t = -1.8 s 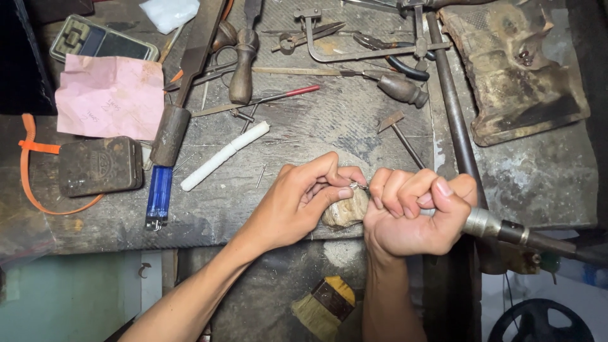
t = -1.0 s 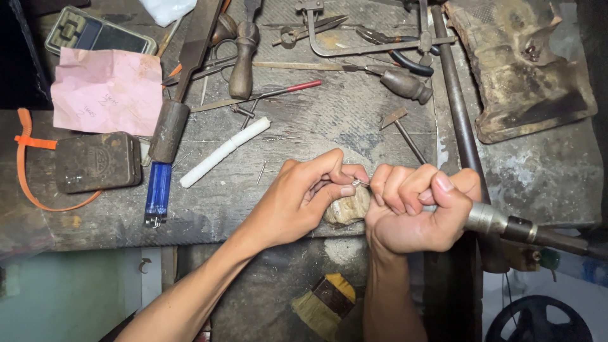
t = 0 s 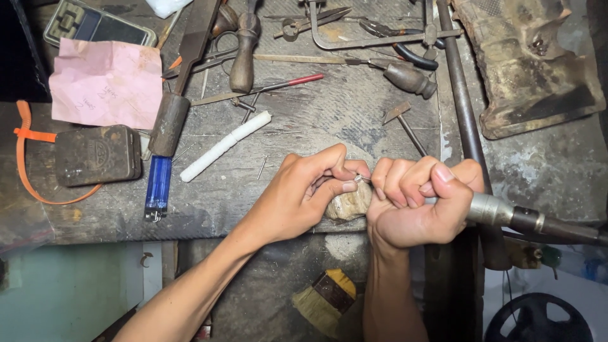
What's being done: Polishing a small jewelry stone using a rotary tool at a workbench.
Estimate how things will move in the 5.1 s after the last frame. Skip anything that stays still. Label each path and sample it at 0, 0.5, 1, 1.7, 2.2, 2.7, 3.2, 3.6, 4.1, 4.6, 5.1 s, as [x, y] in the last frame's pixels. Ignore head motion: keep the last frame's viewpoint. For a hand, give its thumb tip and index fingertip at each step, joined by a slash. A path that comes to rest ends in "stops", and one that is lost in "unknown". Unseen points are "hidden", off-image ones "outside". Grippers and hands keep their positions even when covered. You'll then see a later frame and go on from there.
silver rotary tool handpiece: [485, 209] [486, 209] [487, 210] [478, 204] [479, 200] [540, 234] [550, 238] [500, 218] [487, 218] [501, 215] [494, 219]
small silver ring with stone: [357, 179] [359, 179] [357, 177] [356, 178] [356, 177] [355, 174] [314, 163] [314, 163] [314, 163] [317, 171] [355, 182]
white wax stick: [225, 145] [225, 145] [225, 145] [225, 145] [225, 145] [225, 145] [225, 145] [231, 149] [311, 202] [224, 150] [224, 150]
left hand: [348, 179]/[326, 180] [349, 180]/[329, 181] [349, 181]/[337, 183] [351, 181]/[329, 182] [349, 182]/[329, 182] [347, 183]/[338, 185] [291, 147]/[291, 128] [260, 142]/[264, 127] [327, 199]/[331, 175] [309, 177]/[329, 161] [349, 190]/[353, 189]
right hand: [439, 170]/[435, 196] [439, 170]/[436, 195] [443, 172]/[437, 196] [427, 164]/[434, 190] [428, 164]/[433, 188] [493, 190]/[478, 216] [501, 195]/[484, 221] [455, 176]/[444, 207] [440, 178]/[431, 207] [456, 175]/[445, 204] [449, 176]/[444, 201]

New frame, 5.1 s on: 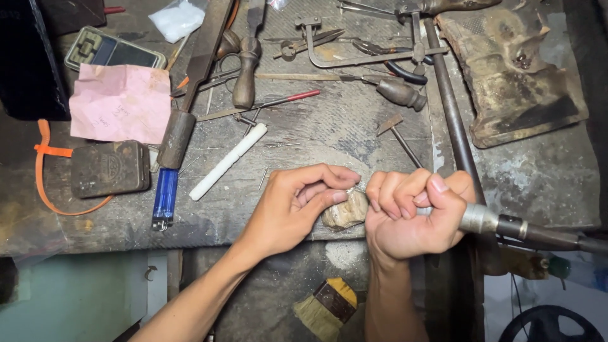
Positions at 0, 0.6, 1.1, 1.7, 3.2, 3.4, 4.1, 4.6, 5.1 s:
silver rotary tool handpiece: [476, 219] [470, 221] [460, 210] [460, 205] [449, 192] [459, 202] [532, 246] outside outside
left hand: [344, 197]/[348, 195] [345, 192]/[340, 193] [341, 191]/[326, 196] [338, 193]/[329, 194] [342, 191]/[322, 195] [341, 192]/[325, 196] [340, 194]/[336, 194] [342, 196]/[355, 194] [337, 193]/[347, 192]
right hand: [434, 181]/[431, 204] [428, 184]/[424, 205] [414, 176]/[419, 199] [411, 173]/[419, 195] [402, 171]/[413, 190] [411, 173]/[413, 192] [486, 207]/[473, 234] [568, 276]/[552, 291] [569, 276]/[552, 291]

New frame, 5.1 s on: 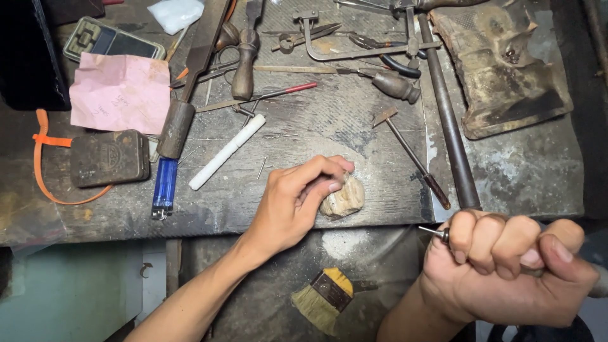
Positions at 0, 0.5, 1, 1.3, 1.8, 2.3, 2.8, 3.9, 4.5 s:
silver rotary tool handpiece: [597, 280] [598, 279] [597, 276] [601, 277] outside outside [603, 287] [538, 249] [528, 238]
small silver ring with stone: [339, 180] [339, 176] [342, 177] [336, 180] [309, 177] [303, 183] [303, 183] [303, 183] hidden
white wax stick: [227, 152] [227, 152] [227, 152] [227, 152] [227, 152] [227, 152] [227, 152] [343, 218] [304, 180]
left hand: [333, 180]/[344, 180] [334, 181]/[336, 174] [332, 180]/[330, 184] [336, 183]/[339, 167] [316, 188]/[313, 163] [321, 284]/[342, 276] [314, 290]/[353, 270] [351, 214]/[347, 210] [309, 188]/[306, 177]
right hand: [551, 251]/[536, 266] [557, 250]/[540, 265] [555, 246]/[536, 263] [562, 248]/[543, 263] [590, 258]/[559, 274] [589, 262]/[564, 271] [585, 257]/[560, 268] [493, 206]/[482, 238] [485, 196]/[473, 229]

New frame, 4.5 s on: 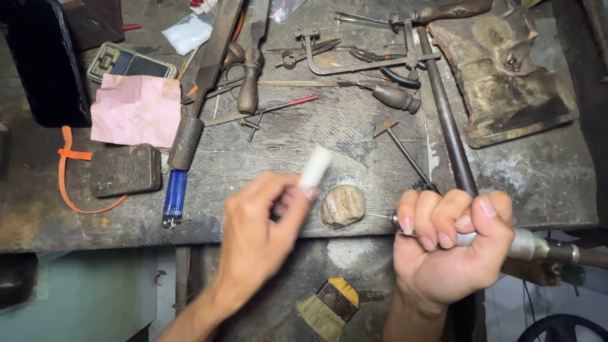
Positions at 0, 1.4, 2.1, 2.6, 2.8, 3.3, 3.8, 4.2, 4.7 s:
silver rotary tool handpiece: [520, 244] [463, 213] [459, 208] [458, 207] [458, 208] [458, 208] [457, 206] stops
white wax stick: [304, 188] [235, 160] stops
left hand: [308, 196]/[306, 185] [340, 188]/[341, 187] [339, 185]/[324, 191] [338, 185]/[324, 188] stops
right hand: [476, 203]/[466, 235] [431, 175]/[421, 201] [425, 174]/[418, 197] [424, 174]/[417, 196] [424, 174]/[417, 196] [424, 174]/[417, 196] [420, 174]/[416, 194] stops

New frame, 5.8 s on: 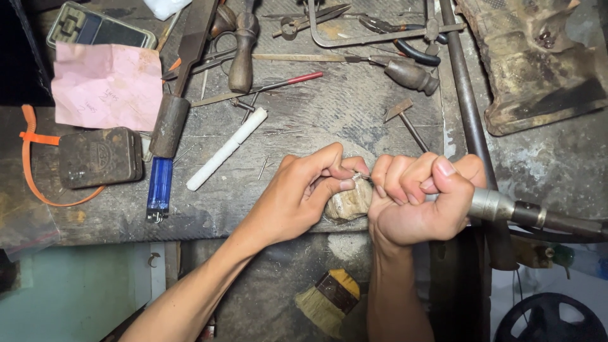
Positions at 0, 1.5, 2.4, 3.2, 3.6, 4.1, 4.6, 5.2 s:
silver rotary tool handpiece: [486, 204] [493, 212] [474, 204] [473, 197] [475, 194] [496, 202] [595, 279] outside
small silver ring with stone: [357, 177] [357, 175] [353, 175] [353, 176] [353, 175] [354, 175] [351, 176] [308, 188]
left hand: [342, 178]/[326, 182] [345, 179]/[334, 181] [347, 179]/[324, 179] [345, 179]/[322, 180] [348, 178]/[323, 181] [344, 179]/[332, 183] [348, 181]/[346, 174] [308, 192]/[308, 184]
right hand: [439, 166]/[435, 189] [449, 173]/[443, 197] [421, 165]/[429, 190] [421, 160]/[428, 185] [423, 159]/[430, 183] [447, 166]/[443, 190] [536, 234]/[513, 257] [596, 270]/[569, 289]

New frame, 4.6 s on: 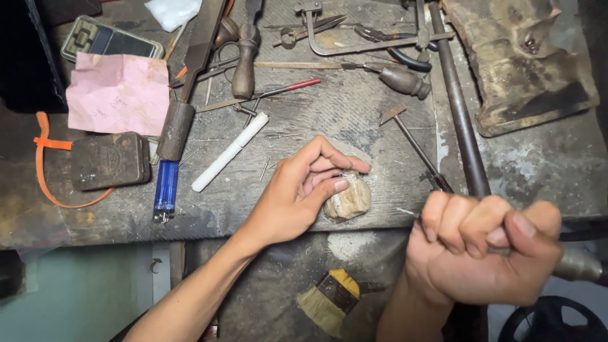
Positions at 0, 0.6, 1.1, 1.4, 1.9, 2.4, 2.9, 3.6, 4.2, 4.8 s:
silver rotary tool handpiece: [572, 263] outside outside outside [510, 251] [514, 244] [510, 230] [491, 223] [480, 214] [477, 214]
small silver ring with stone: [349, 176] [309, 187] [302, 191] [302, 191] [302, 191] [302, 191] [321, 183] [356, 178] stops
white wax stick: [230, 152] [230, 152] [230, 152] [230, 152] [338, 222] [274, 179] [246, 165] stops
left hand: [346, 181]/[344, 173] [309, 192]/[308, 183] [322, 260]/[317, 233] [248, 163]/[243, 141] [346, 223]/[347, 212] [285, 179]/[283, 161] [323, 190]/[336, 168] [352, 186]/[358, 173] [353, 186]/[342, 185] [349, 186]/[341, 185]
right hand: [519, 224]/[499, 246] [574, 256]/[552, 275] [568, 251]/[549, 270] [557, 246]/[534, 269] [463, 207]/[453, 237] [466, 201]/[455, 228] [470, 188]/[454, 218] [457, 182]/[444, 207] [443, 175]/[432, 199] [441, 175]/[430, 198]

